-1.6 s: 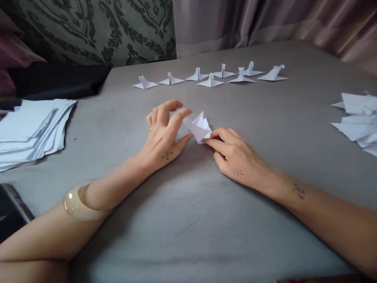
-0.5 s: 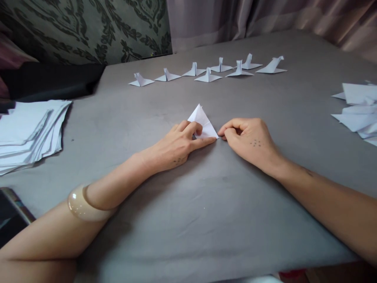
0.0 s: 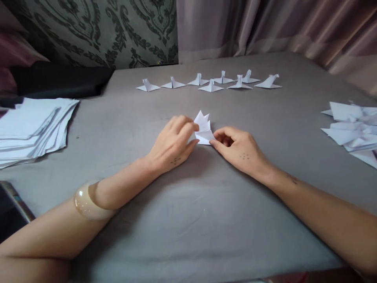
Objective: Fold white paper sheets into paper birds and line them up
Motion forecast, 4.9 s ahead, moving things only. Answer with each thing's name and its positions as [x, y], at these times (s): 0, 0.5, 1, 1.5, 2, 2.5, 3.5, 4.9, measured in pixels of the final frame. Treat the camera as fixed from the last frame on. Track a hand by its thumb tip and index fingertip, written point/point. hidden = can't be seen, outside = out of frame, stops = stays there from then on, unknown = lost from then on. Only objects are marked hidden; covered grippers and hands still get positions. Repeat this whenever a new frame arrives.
left hand: [198, 140]/[199, 132] [196, 148]/[196, 152] [202, 140]/[195, 145] [202, 140]/[195, 143] [189, 142]/[189, 127] [193, 138]/[197, 136] [198, 144]/[202, 136] [202, 144]/[207, 138]
right hand: [214, 141]/[213, 140] [218, 145]/[215, 149] [216, 144]/[216, 147] [225, 143]/[215, 146] [223, 151]/[208, 151] [221, 151]/[205, 150] [221, 151]/[210, 151] [218, 145]/[217, 152]

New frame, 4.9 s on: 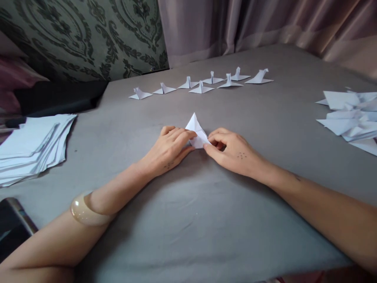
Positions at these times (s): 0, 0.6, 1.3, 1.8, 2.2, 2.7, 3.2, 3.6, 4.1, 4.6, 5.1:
partly folded white paper bird: [196, 131] [198, 133] [198, 136] [191, 124] [185, 132] [185, 134] [191, 130] [196, 133] [196, 135] [195, 143] [193, 144]
left hand: [193, 147]/[197, 140] [187, 150]/[203, 152] [183, 143]/[191, 135] [183, 128]/[188, 127] [175, 123]/[179, 127] [181, 129]/[177, 116] [185, 134]/[187, 128] [188, 135]/[190, 129] [193, 139]/[193, 135] [195, 143]/[194, 145] [196, 135]/[191, 139]
right hand: [208, 147]/[209, 153] [216, 135]/[219, 144] [212, 139]/[208, 139] [217, 134]/[212, 116] [201, 138]/[206, 133] [200, 139]/[198, 132] [207, 134]/[203, 128] [210, 134]/[204, 125] [205, 135]/[205, 134] [200, 142]/[197, 143] [196, 137]/[193, 137]

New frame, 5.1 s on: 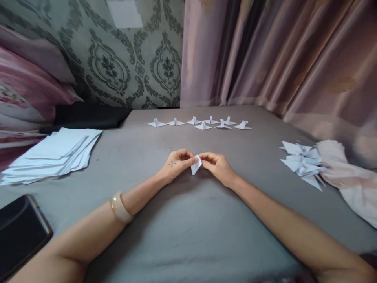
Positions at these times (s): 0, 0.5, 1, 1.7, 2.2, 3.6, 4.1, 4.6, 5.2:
partly folded white paper bird: [196, 164] [192, 165] [192, 164] [190, 151] [189, 139] [192, 145] [193, 151] [187, 146] [189, 149]
left hand: [199, 158]/[195, 161] [196, 160]/[191, 160] [192, 160]/[189, 159] [190, 147]/[186, 147] [188, 142]/[183, 144] [192, 144]/[190, 148] [194, 148]/[191, 152] [184, 140]/[185, 149] [184, 147]/[185, 149]
right hand: [199, 160]/[197, 159] [191, 160]/[191, 157] [191, 160]/[192, 156] [191, 139]/[193, 143] [186, 139]/[186, 141] [190, 139]/[189, 141] [193, 140]/[194, 143] [189, 144]/[190, 148] [193, 148]/[189, 149]

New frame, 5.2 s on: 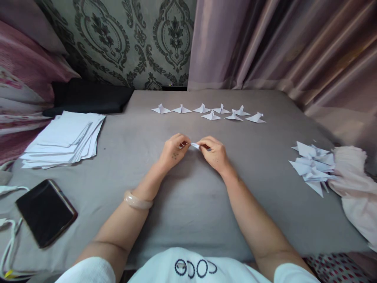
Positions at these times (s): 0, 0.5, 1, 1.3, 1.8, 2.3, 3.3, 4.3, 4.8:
left hand: [190, 144]/[191, 146] [187, 155]/[192, 151] [188, 153]/[192, 151] [189, 150]/[191, 151] [189, 149]/[188, 151] [189, 149]/[188, 151] [187, 149]/[192, 150] [177, 151]/[187, 152] [185, 153]/[192, 155]
right hand: [200, 146]/[195, 146] [201, 155]/[195, 151] [198, 151]/[195, 151] [198, 148]/[197, 150] [197, 147]/[197, 150] [197, 148]/[198, 150] [199, 147]/[200, 148] [195, 147]/[198, 146] [200, 147]/[200, 145]

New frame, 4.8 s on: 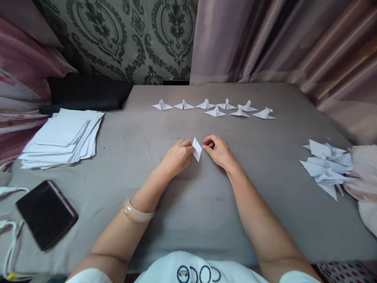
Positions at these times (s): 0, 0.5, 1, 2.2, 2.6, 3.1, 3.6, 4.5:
partly folded white paper bird: [197, 149] [196, 149] [197, 150] [199, 142] [200, 143] [196, 146] [199, 141] [196, 149]
left hand: [187, 152]/[195, 154] [193, 149]/[193, 147] [194, 147]/[194, 147] [199, 140]/[194, 139] [201, 144]/[198, 139] [197, 145]/[194, 142] [194, 144]/[191, 139] [188, 147]/[193, 148]
right hand: [203, 146]/[204, 144] [199, 149]/[200, 146] [199, 149]/[200, 143] [201, 141]/[203, 132] [200, 142]/[203, 133] [193, 146]/[195, 145] [197, 145]/[201, 137] [203, 149]/[196, 151]

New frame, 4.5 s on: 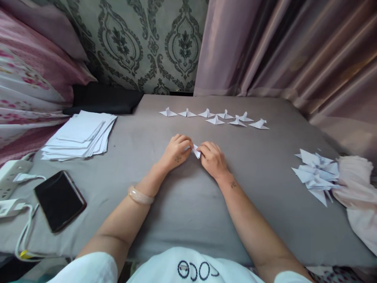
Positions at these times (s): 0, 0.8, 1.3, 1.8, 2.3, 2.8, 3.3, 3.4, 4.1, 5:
left hand: [189, 149]/[194, 150] [196, 161]/[193, 157] [193, 154]/[191, 157] [192, 155]/[191, 157] [191, 155]/[190, 157] [192, 155]/[189, 155] [187, 154]/[188, 156] [190, 155]/[188, 157] [192, 155]/[189, 153] unknown

